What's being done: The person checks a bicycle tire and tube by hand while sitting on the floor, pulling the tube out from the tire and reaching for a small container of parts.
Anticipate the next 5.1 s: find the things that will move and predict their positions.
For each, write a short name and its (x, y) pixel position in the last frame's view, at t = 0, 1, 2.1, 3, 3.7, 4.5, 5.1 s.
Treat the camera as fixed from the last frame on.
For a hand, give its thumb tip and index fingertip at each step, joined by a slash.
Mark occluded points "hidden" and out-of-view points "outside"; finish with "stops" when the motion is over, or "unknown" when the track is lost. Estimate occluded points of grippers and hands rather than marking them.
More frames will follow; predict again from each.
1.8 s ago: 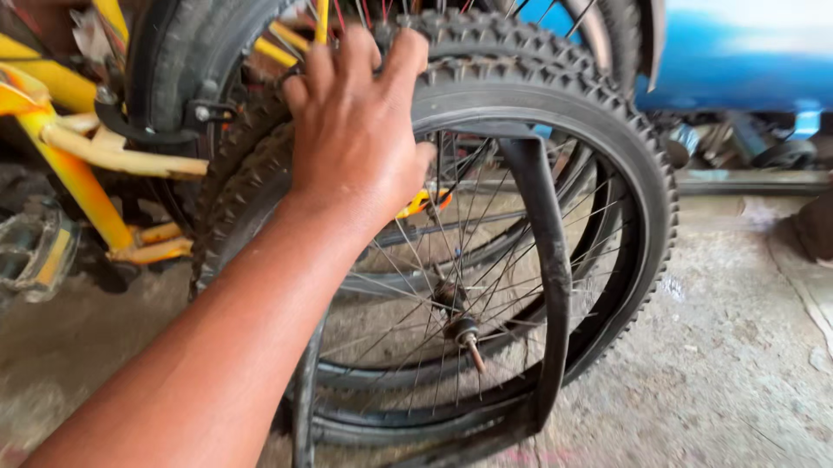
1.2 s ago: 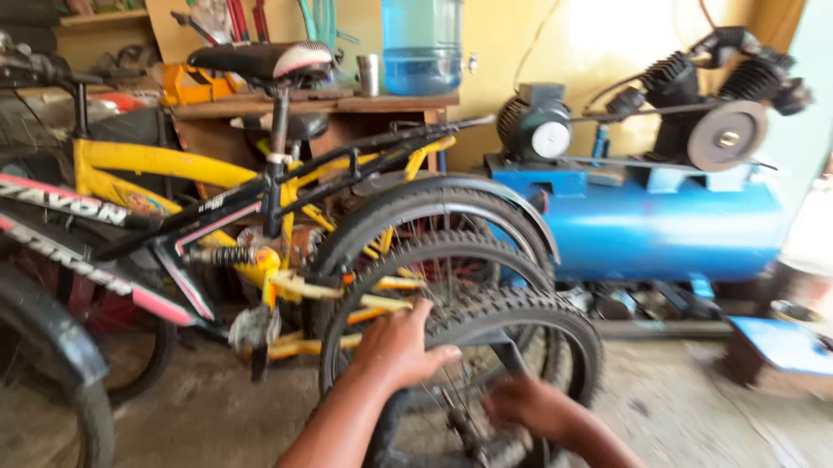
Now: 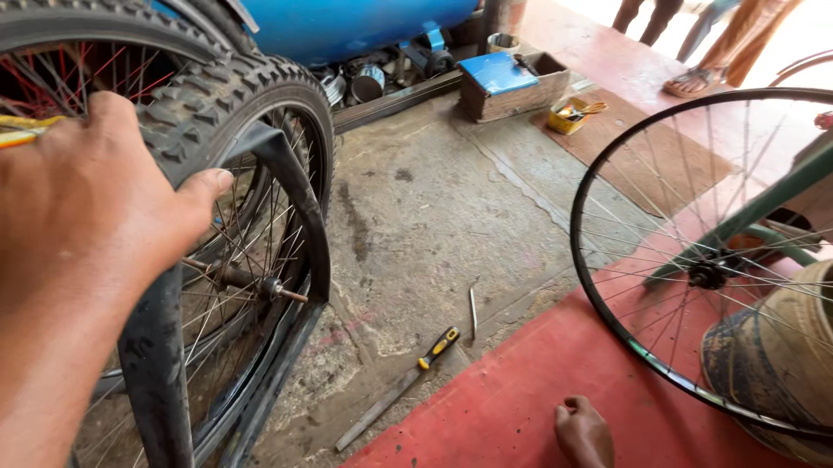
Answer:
bicycle wheel with knobby black tire: (215, 266) outside outside outside outside (73, 295) (66, 310)
black rubber inner tube: (302, 208) (227, 231) (226, 220) (214, 223) (178, 208) (216, 277) (215, 259)
left hand: (216, 181)/(103, 136) outside outside outside outside outside outside
right hand: (558, 404)/(569, 401) (145, 223)/(171, 249) outside outside (24, 208)/outside outside outside

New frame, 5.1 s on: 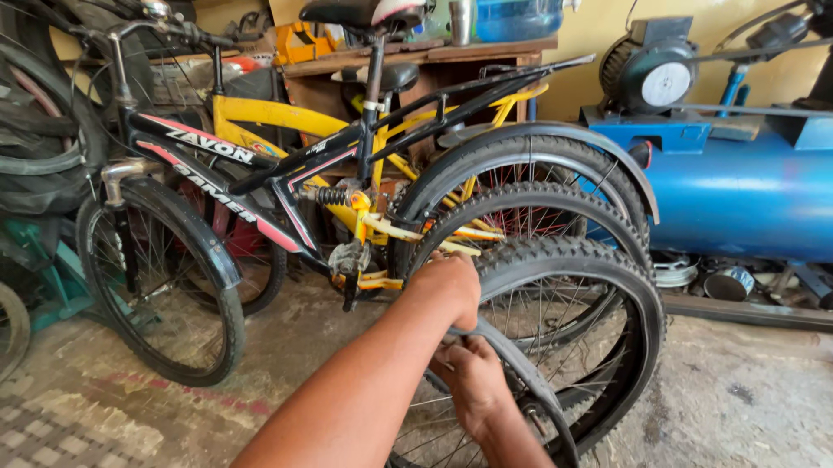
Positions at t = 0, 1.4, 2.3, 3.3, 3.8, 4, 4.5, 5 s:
bicycle wheel with knobby black tire: (534, 358) (522, 367) (495, 368) (513, 354) (527, 360) (517, 356) (499, 341) (475, 340)
black rubber inner tube: (521, 364) (529, 336) (518, 301) (475, 317) (474, 308) (471, 305) (486, 318) (530, 332)
left hand: (458, 321)/(447, 252) (449, 336)/(436, 275) (407, 332)/(403, 280) (422, 314)/(418, 272) (424, 335)/(427, 290) (430, 334)/(429, 284) (399, 326)/(403, 274) (444, 287)/(450, 253)
right hand: (444, 350)/(444, 332) (494, 316)/(493, 317) (539, 288)/(523, 279) (484, 324)/(475, 319) (476, 305)/(474, 295) (471, 314)/(464, 293) (527, 319)/(513, 323) (494, 317)/(482, 317)

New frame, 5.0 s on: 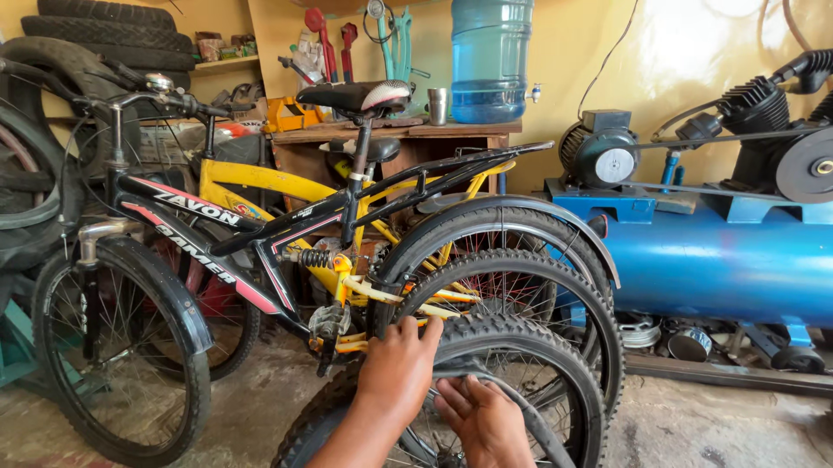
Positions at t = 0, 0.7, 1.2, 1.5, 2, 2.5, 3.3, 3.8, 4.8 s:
bicycle wheel with knobby black tire: (456, 403) (457, 411) (446, 411) (409, 416) (445, 408) (453, 399) (466, 422) (451, 419) (455, 407)
black rubber inner tube: (508, 394) (515, 404) (497, 410) (468, 369) (502, 393) (514, 390) (520, 406) (534, 402) (497, 399)
left hand: (426, 349)/(431, 317) (408, 370)/(417, 328) (378, 380)/(392, 335) (343, 395)/(341, 337) (374, 374)/(363, 343) (377, 364)/(376, 332) (376, 377)/(387, 345) (415, 393)/(394, 328) (347, 402)/(327, 350)
right hand: (473, 379)/(462, 379) (462, 365)/(447, 360) (425, 362)/(410, 359) (483, 360)/(466, 354) (418, 372)/(407, 367) (426, 377)/(424, 371) (428, 365)/(417, 359) (501, 357)/(479, 355) (446, 343)/(418, 339)

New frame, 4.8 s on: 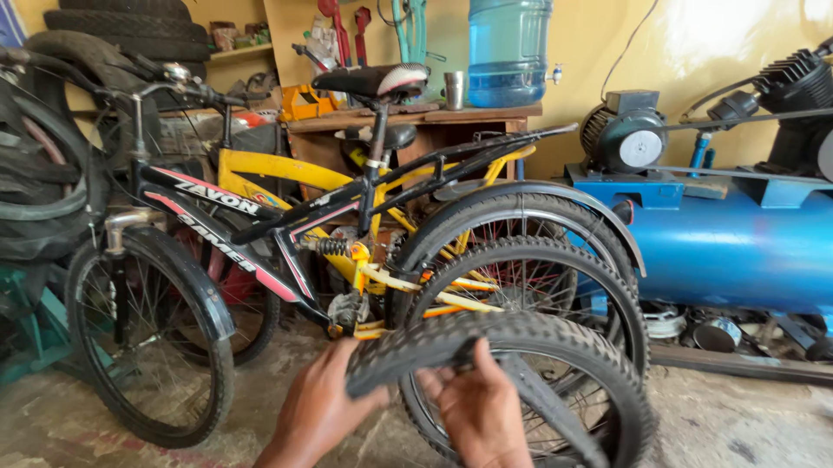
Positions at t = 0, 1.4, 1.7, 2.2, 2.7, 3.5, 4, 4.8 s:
bicycle wheel with knobby black tire: (495, 403) (500, 406) (512, 396) (555, 397) (547, 423) (556, 425) (538, 408) (548, 428)
black rubber inner tube: (540, 396) (542, 403) (576, 392) (617, 389) (629, 410) (591, 363) (593, 366) (621, 374)
left hand: (383, 396)/(362, 344) (411, 406)/(397, 345) (470, 399)/(455, 330) (535, 378)/(517, 340) (504, 372)/(508, 344) (469, 411)/(431, 340) (498, 395)/(489, 337) (486, 382)/(494, 336)
right hand: (484, 337)/(455, 333) (465, 379)/(455, 375) (540, 374)/(527, 378) (555, 373)/(556, 365) (581, 371)/(562, 358) (522, 365)/(510, 353) (537, 375)/(518, 369) (586, 354)/(564, 364)

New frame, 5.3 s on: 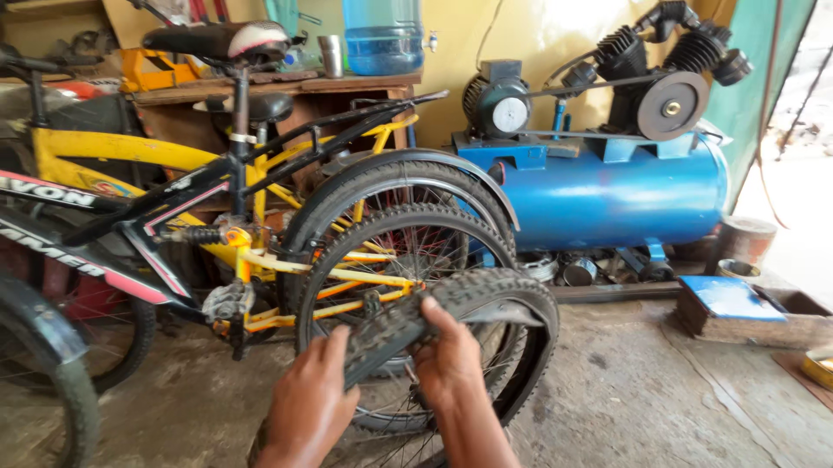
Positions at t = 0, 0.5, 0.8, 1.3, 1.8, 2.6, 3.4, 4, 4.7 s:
bicycle wheel with knobby black tire: (423, 377) (350, 394) (360, 399) (363, 419) (346, 420) (337, 410) (336, 409) (354, 395) (388, 391)
black rubber inner tube: (495, 313) (402, 326) (405, 331) (283, 427) (352, 382) (238, 461) (255, 461) outside outside
left hand: (355, 389)/(342, 327) (370, 335)/(362, 283) (359, 327)/(362, 297) (321, 369)/(324, 309) (375, 335)/(344, 310) (308, 337)/(284, 331) (291, 352)/(282, 337) (311, 320)/(313, 330) (381, 292)/(384, 329)
right hand: (430, 306)/(427, 301) (376, 347)/(365, 345) (398, 344)/(393, 342) (387, 331)/(374, 317) (414, 322)/(397, 309) (364, 322)/(332, 323) (342, 349)/(326, 363) (318, 367)/(305, 375) (345, 397)/(355, 381)

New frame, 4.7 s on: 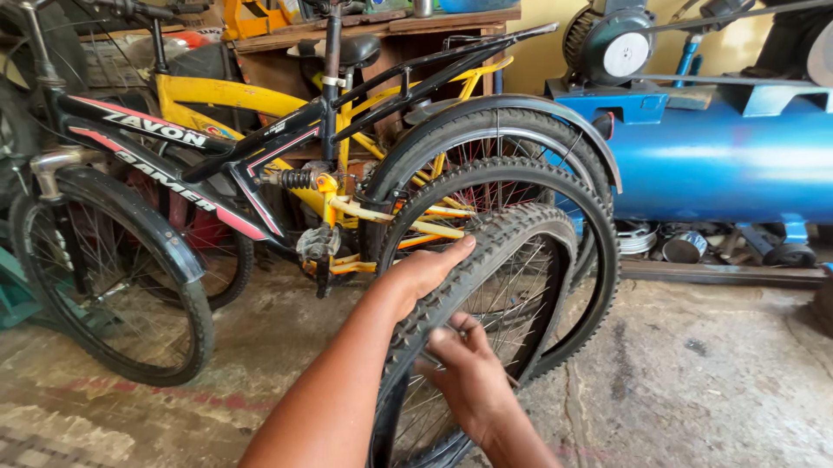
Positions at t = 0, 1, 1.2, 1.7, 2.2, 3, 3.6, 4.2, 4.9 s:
bicycle wheel with knobby black tire: (475, 338) (481, 338) (489, 337) (488, 338) (474, 336) (479, 343) (488, 342) (486, 342) (501, 323)
black rubber inner tube: (394, 403) (386, 396) (385, 401) (385, 398) (383, 415) (382, 414) (390, 448) (394, 446) (534, 253)
left hand: (475, 240)/(472, 279) (470, 268)/(439, 247) (472, 262)/(438, 240) (478, 267)/(446, 242) (392, 341)/(374, 292) (454, 272)/(438, 239) (474, 272)/(453, 238) (486, 259)/(461, 230) (500, 243)/(473, 217)
right hand: (434, 337)/(442, 324) (412, 343)/(415, 327) (398, 357)/(393, 338) (403, 356)/(401, 342) (389, 389)/(389, 363) (407, 381)/(403, 360) (398, 418)/(379, 403) (405, 437)/(404, 412) (387, 465)/(377, 437)

